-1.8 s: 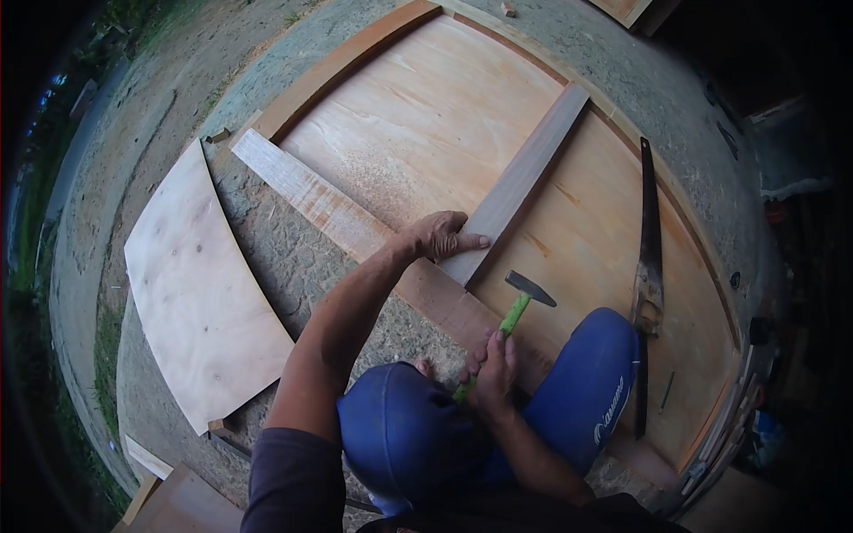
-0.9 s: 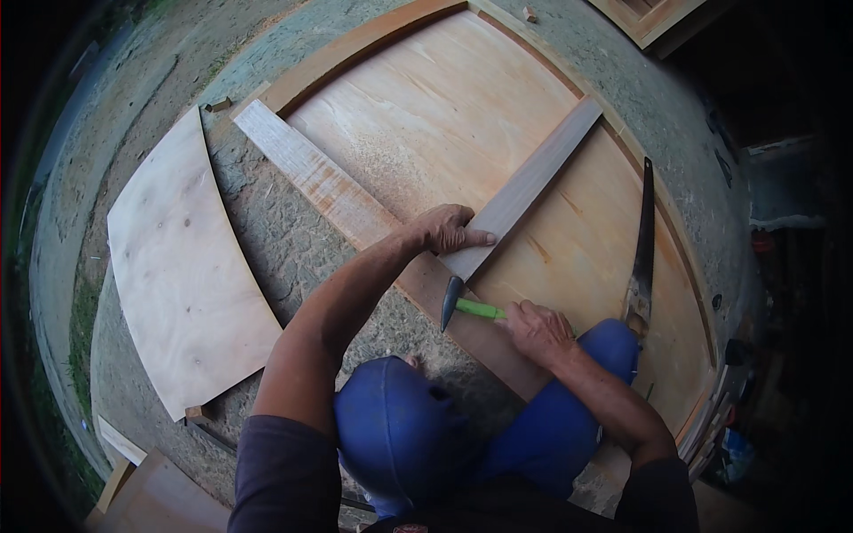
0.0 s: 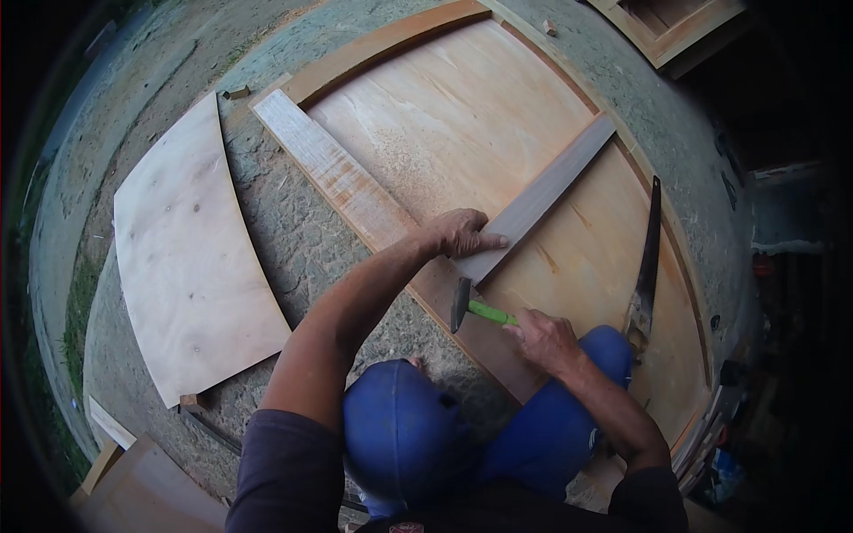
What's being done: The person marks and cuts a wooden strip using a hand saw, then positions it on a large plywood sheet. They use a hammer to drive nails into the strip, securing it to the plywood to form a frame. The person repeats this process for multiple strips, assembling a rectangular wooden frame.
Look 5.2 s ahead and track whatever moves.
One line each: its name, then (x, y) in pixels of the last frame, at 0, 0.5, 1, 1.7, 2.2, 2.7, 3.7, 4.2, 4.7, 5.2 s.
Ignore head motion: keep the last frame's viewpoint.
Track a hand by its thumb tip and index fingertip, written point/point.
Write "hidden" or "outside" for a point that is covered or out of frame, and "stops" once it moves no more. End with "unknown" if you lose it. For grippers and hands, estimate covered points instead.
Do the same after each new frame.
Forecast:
hammer with green handle: (489, 313) (482, 287) (485, 265) (482, 287) (507, 253) (617, 119) (593, 100) (593, 103) (582, 80) (591, 86)
left hand: (506, 243)/(481, 239) (418, 190)/(417, 189) (416, 180)/(414, 186) (411, 181)/(410, 188) (454, 221)/(442, 193) (480, 273)/(471, 219) (477, 278)/(483, 233) stops
right hand: (505, 333)/(524, 326) (505, 326)/(503, 288) (504, 307)/(504, 265) (495, 318)/(496, 276) (517, 291)/(530, 257) (626, 145)/(624, 128) (610, 101)/(604, 92) (608, 106)/(602, 98) (608, 110)/(604, 102) (614, 113)/(610, 106)

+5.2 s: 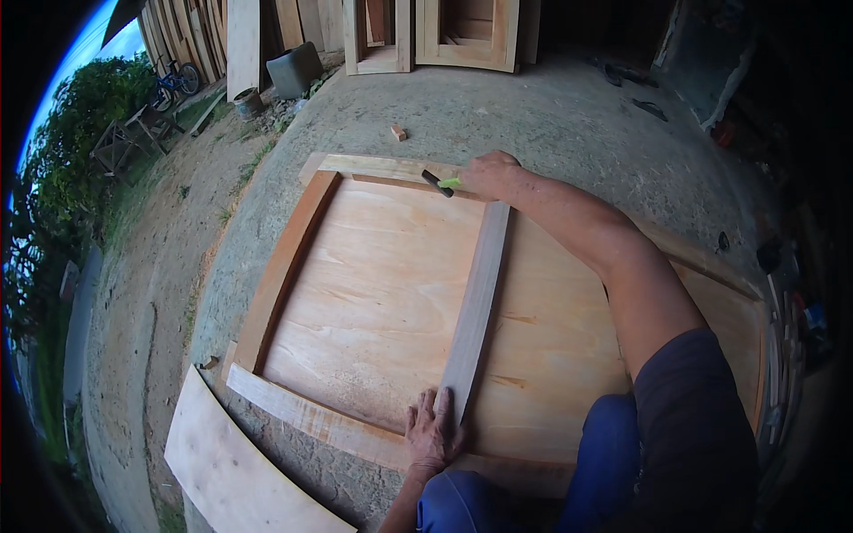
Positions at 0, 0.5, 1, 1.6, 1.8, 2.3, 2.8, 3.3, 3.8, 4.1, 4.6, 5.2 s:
hammer with green handle: (450, 183) (498, 191) (510, 171) (486, 162) (502, 195) (499, 187) (500, 181) (509, 196) (521, 232) (520, 229) (472, 445) (451, 440)
left hand: (463, 424)/(443, 390) (461, 425)/(424, 391) stops
right hand: (486, 191)/(480, 184) (518, 220)/(519, 201) (518, 222)/(519, 192) (507, 210)/(508, 177) (515, 221)/(513, 193) (521, 218)/(519, 190) (516, 229)/(516, 199) (521, 235)/(521, 207) (517, 246)/(525, 236) (513, 252)/(519, 240) (501, 456)/(491, 433) (488, 464)/(467, 444)

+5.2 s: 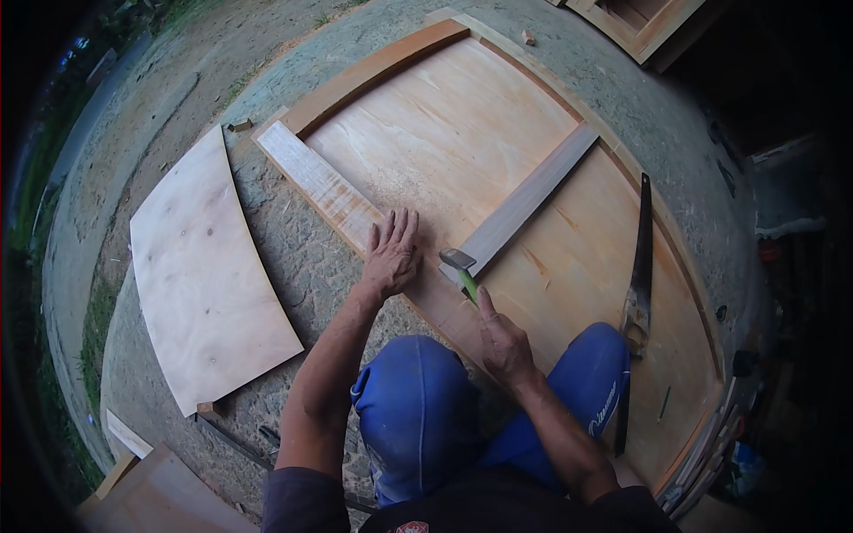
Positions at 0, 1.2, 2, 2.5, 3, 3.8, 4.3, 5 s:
hammer with green handle: (468, 281) (495, 310) (469, 285) (460, 279) (463, 285) (474, 285) (483, 271) (594, 180)
right hand: (485, 328)/(484, 291) (495, 335)/(498, 303) (486, 326)/(487, 294) (481, 320)/(481, 285) (484, 326)/(485, 294) (490, 328)/(489, 293) (494, 305)/(499, 275) (587, 184)/(585, 179)

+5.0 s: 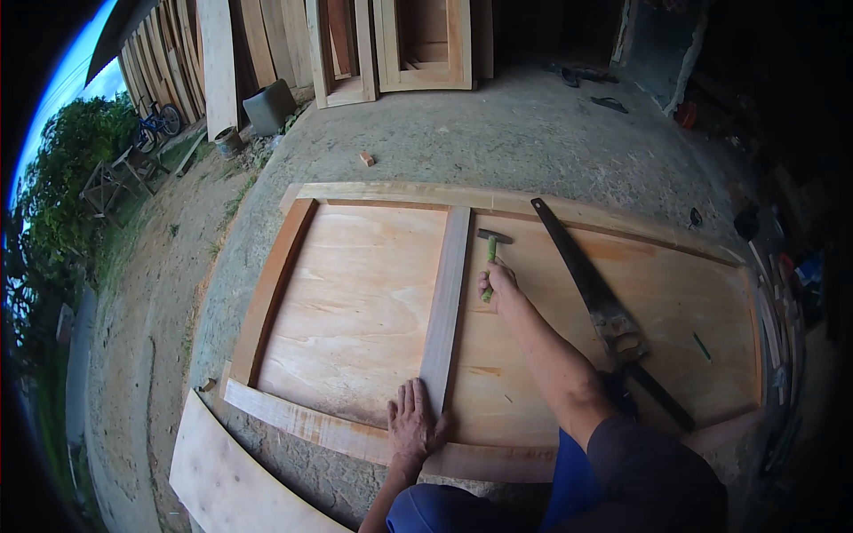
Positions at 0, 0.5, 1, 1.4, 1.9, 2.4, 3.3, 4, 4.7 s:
hammer with green handle: (492, 252) (491, 270) (508, 386) (668, 468) hidden hidden hidden hidden hidden
right hand: (488, 260)/(484, 258) (483, 287)/(480, 281) (511, 404)/(506, 399) (660, 490)/(653, 495) outside unknown

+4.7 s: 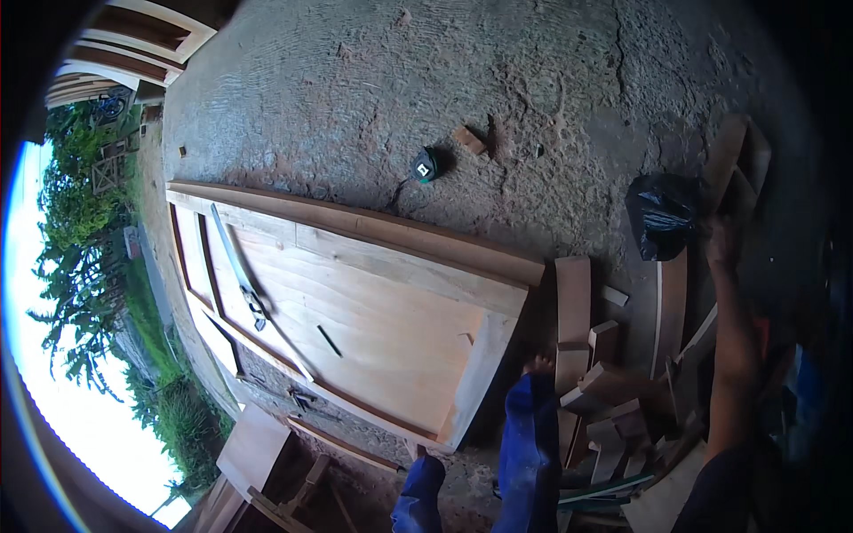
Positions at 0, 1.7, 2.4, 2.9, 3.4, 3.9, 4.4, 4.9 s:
hammer with green handle: hidden (258, 475) (176, 390) (173, 317) (204, 317) (201, 333) (195, 332) (213, 345)
wooden nail box with compartments: (737, 168) (282, 437) (248, 408) (296, 397) (294, 390) stops
left hand: (337, 529)/(336, 529) (256, 476)/(261, 470) (176, 389)/(183, 385) (176, 319)/(181, 311) (208, 321)/(216, 315) (206, 336)/(213, 330) (199, 334)/(205, 326) (214, 349)/(224, 345)
right hand: (719, 233)/(716, 215) (295, 461)/(296, 454) (246, 409)/(253, 408) (286, 382)/(294, 381) (300, 383)/(303, 379) (312, 373)/(314, 369) (312, 377)/(314, 374) (256, 384)/(257, 385)

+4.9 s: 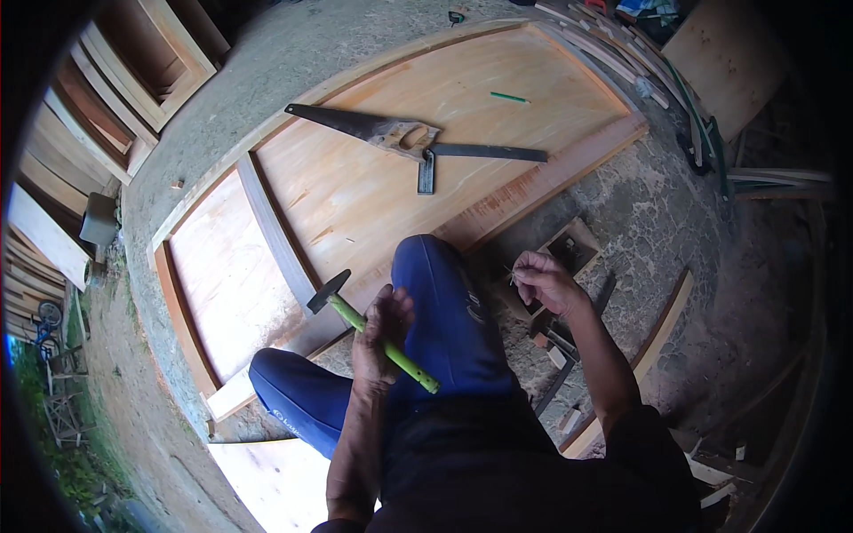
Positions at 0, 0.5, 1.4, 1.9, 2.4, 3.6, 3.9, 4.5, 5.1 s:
hammer with green handle: (357, 321) (349, 327) (343, 235) (351, 261) (355, 278) (350, 281) (353, 276) (354, 278) (349, 269)
small metal nails: (510, 277) (391, 315) hidden hidden hidden hidden hidden hidden hidden
left hand: (371, 308)/(388, 288) (342, 304)/(369, 289) (315, 289)/(318, 292) (328, 302)/(333, 304) (330, 301)/(334, 302) (329, 303)/(333, 304) (329, 303)/(333, 305) (333, 304)/(307, 278) (336, 307)/(301, 281)
right hand: (517, 272)/(518, 273) (390, 299)/(385, 293) (353, 266)/(357, 255) (361, 283)/(361, 270) (366, 296)/(365, 277) (367, 294)/(360, 275) (368, 292)/(363, 273) (367, 293)/(362, 276) (370, 283)/(359, 268)

